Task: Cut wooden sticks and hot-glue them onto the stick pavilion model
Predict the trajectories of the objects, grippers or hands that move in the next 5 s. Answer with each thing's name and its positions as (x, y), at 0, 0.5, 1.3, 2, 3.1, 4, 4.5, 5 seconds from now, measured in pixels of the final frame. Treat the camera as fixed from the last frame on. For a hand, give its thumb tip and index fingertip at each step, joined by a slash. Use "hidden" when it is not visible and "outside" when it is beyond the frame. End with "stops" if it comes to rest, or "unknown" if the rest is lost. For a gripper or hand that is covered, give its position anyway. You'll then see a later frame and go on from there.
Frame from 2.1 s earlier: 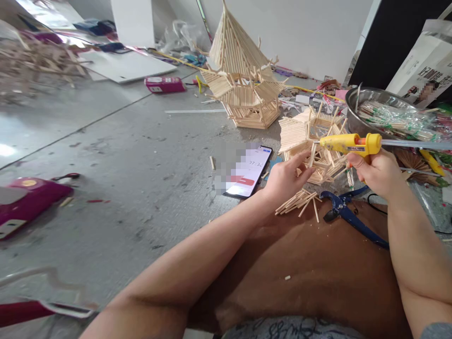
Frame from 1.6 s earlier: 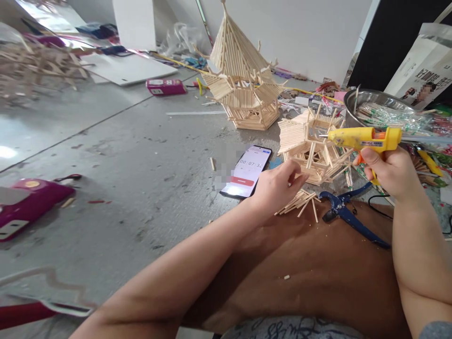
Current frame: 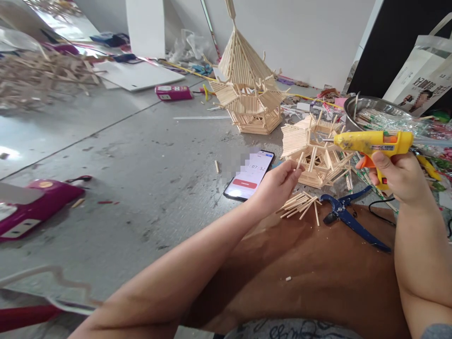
yellow hot glue gun: (375, 143) (368, 149) (368, 150) (368, 150) (369, 144) (361, 149) stops
left hand: (300, 172)/(302, 176) (304, 175)/(304, 186) stops
right hand: (372, 154)/(362, 161) (369, 158)/(364, 171) (369, 160)/(368, 178) (367, 162)/(368, 177) (368, 155)/(360, 164) (362, 159)/(357, 165) stops

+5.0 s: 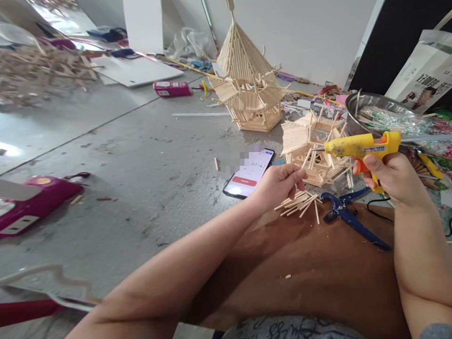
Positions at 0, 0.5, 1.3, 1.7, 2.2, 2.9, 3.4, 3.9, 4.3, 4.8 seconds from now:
yellow hot glue gun: (364, 146) (369, 141) (360, 143) (357, 143) (354, 144) (350, 146) (350, 146) (348, 155) (346, 156) (343, 152)
left hand: (305, 172)/(304, 184) (308, 168)/(303, 180) (311, 165)/(304, 175) (311, 166)/(303, 175) (313, 166)/(304, 175) (312, 164)/(307, 174) (308, 167)/(309, 174) stops
right hand: (365, 157)/(359, 162) (368, 151)/(363, 156) (356, 152)/(352, 150) (353, 152)/(352, 157) (350, 154)/(350, 158) (346, 158)/(346, 158) (347, 158)/(346, 158) (345, 168)/(346, 171) (343, 169)/(344, 169) (339, 165)/(345, 164)

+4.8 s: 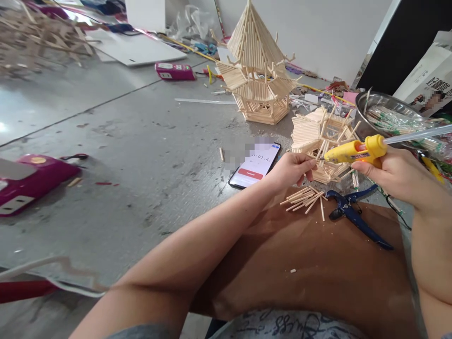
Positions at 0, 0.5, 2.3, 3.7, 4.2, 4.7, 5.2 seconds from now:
yellow hot glue gun: (357, 151) (354, 144) (364, 142) hidden (384, 143) (385, 143) (388, 143)
left hand: (315, 162)/(316, 172) (314, 162)/(316, 171) (318, 162)/(317, 174) (317, 179)/(308, 182) (299, 205)/(296, 199) (296, 202)/(294, 199) (302, 190)/(300, 195)
right hand: (354, 163)/(356, 163) (349, 158)/(359, 159) (361, 152)/(357, 153) unknown

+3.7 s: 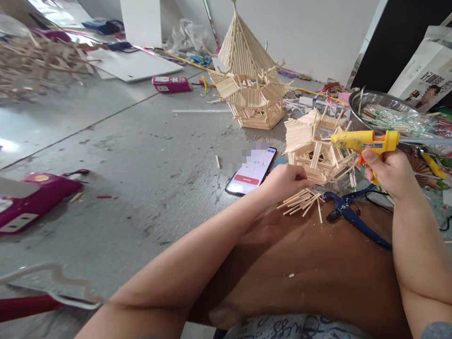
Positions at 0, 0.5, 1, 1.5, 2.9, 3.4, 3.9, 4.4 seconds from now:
short wooden stick: hidden hidden hidden (302, 187) (308, 170) (314, 167) (313, 161) (314, 168)
left hand: (313, 181)/(305, 185) (297, 208)/(293, 203) (294, 205)/(292, 202) (298, 194)/(297, 199) (305, 176)/(304, 181) (310, 178)/(307, 184) (310, 175)/(309, 179) (311, 176)/(306, 187)

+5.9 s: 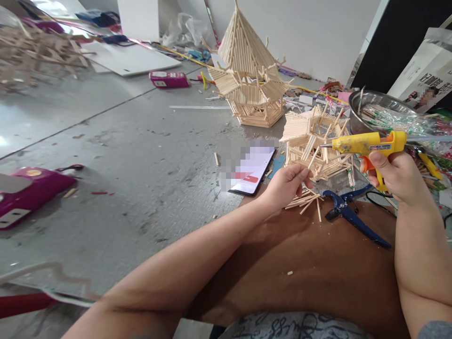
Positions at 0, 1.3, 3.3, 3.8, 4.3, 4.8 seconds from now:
yellow hot glue gun: (370, 143) hidden hidden hidden (362, 144) (356, 147)
left hand: (309, 170)/(311, 180) (303, 162)/(304, 172) (312, 166)/(310, 175) (314, 164)/(308, 171) stops

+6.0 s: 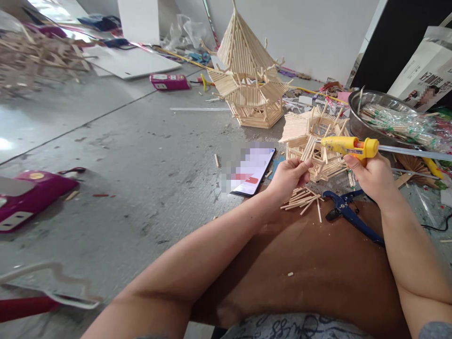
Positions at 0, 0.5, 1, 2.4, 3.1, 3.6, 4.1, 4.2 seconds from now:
yellow hot glue gun: (351, 147) (356, 147) (354, 147) (354, 146) (367, 142) (371, 141) (376, 140) (378, 139)
left hand: (315, 160)/(308, 170) (316, 162)/(307, 170) (314, 162)/(306, 169) (314, 162)/(305, 169) (302, 199)/(299, 200) (289, 207)/(290, 206) (282, 197)/(280, 201) (281, 198)/(281, 202)
right hand: (346, 158)/(351, 167) (351, 157)/(355, 164) (348, 156)/(352, 162) (348, 156)/(351, 163) (361, 153)/(362, 162) (362, 154)/(365, 165) (371, 152)/(363, 159) (371, 151)/(364, 158)

